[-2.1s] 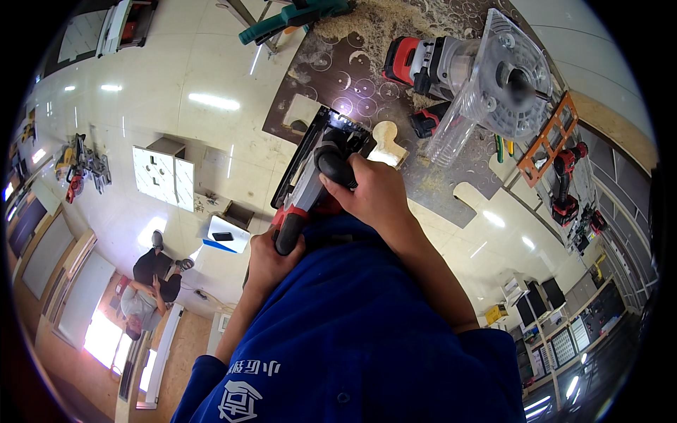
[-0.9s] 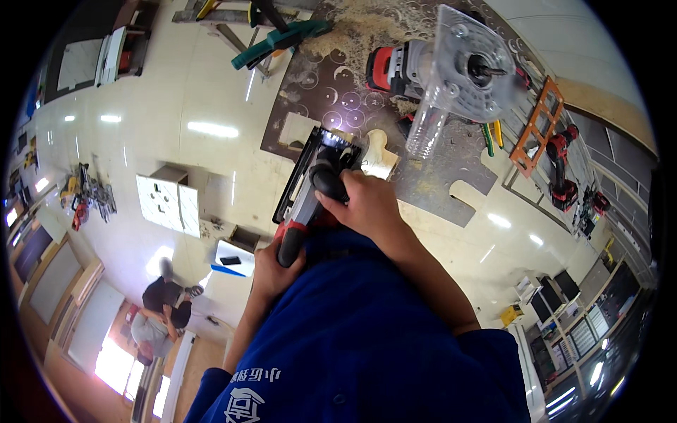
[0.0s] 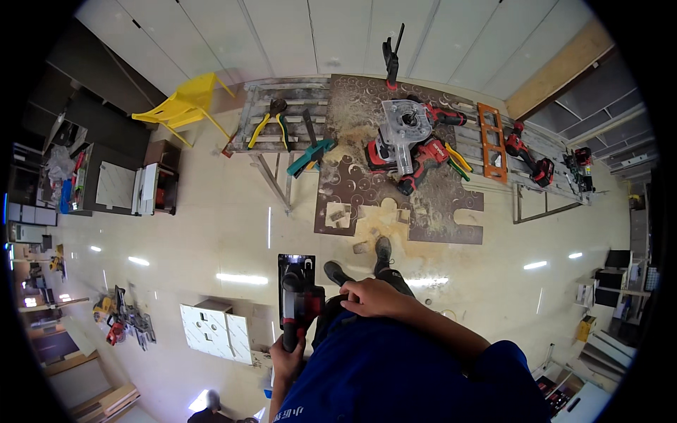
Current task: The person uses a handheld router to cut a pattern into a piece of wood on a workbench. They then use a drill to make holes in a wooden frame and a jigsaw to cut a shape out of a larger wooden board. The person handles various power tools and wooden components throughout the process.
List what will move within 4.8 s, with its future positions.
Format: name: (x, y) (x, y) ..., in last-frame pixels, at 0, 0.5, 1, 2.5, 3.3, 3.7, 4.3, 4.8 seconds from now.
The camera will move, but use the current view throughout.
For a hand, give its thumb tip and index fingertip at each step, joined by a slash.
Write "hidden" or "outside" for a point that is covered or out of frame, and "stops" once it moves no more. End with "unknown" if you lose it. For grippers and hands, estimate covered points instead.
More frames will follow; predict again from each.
red and grey cordless jigsaw: (296, 298) (300, 288) (298, 289) (325, 285) (319, 270) (323, 266) stops
left hand: (302, 337)/(298, 342) (301, 334)/(295, 329) (301, 331)/(298, 335) (335, 330)/(327, 334) (326, 316)/(315, 306) (328, 319)/(322, 312) (335, 313)/(326, 307) (330, 315)/(324, 311)
right hand: (343, 305)/(343, 294) (302, 293)/(314, 276) (293, 290)/(307, 281) (324, 280)/(335, 271) (325, 262)/(340, 259) stops

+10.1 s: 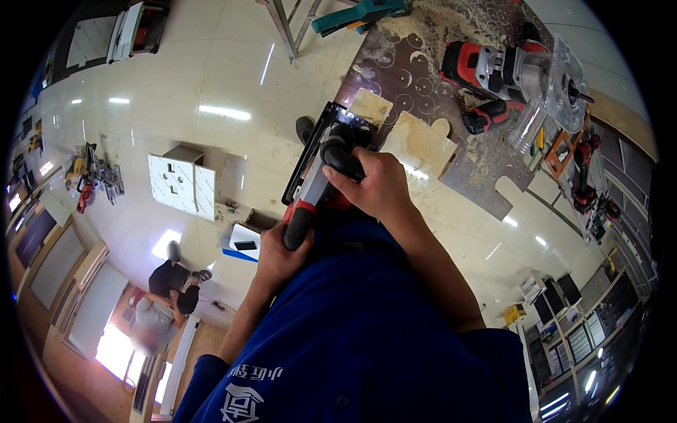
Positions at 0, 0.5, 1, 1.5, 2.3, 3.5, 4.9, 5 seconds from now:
red and grey cordless jigsaw: (319, 169) (322, 166) (323, 163) (323, 162) (324, 158) (327, 154) (331, 147) (331, 147)
left hand: (309, 233)/(302, 232) (311, 230)/(301, 233) (312, 229)/(303, 229) (312, 228)/(304, 226) (314, 226)/(302, 230) (316, 223)/(305, 227) (319, 217)/(309, 217) (318, 217)/(310, 215)

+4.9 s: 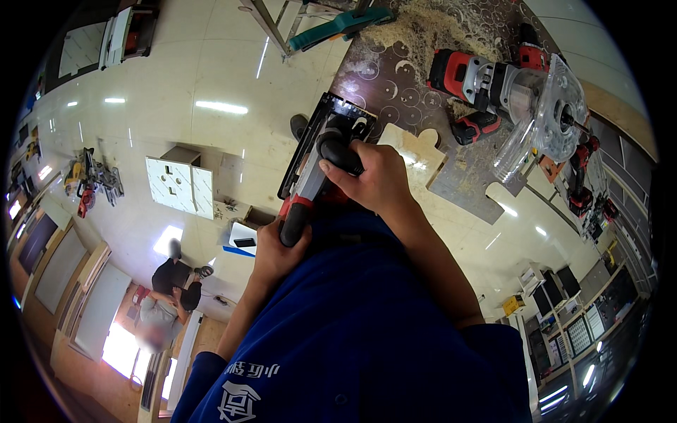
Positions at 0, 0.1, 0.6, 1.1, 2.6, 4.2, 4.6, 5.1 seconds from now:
red and grey cordless jigsaw: (316, 162) (317, 162) (318, 158) (317, 164) (325, 208) (343, 200) (343, 197) (344, 192)
left hand: (308, 229)/(299, 228) (307, 228)/(300, 225) (309, 226)/(302, 220) (308, 230)/(301, 224) (316, 262)/(309, 246) (334, 254)/(326, 251) stops
right hand: (325, 165)/(346, 159) (325, 164)/(346, 158) (327, 160)/(347, 152) (323, 166)/(343, 157) (337, 213)/(361, 209) (352, 201)/(374, 196) (352, 199)/(375, 193) unknown

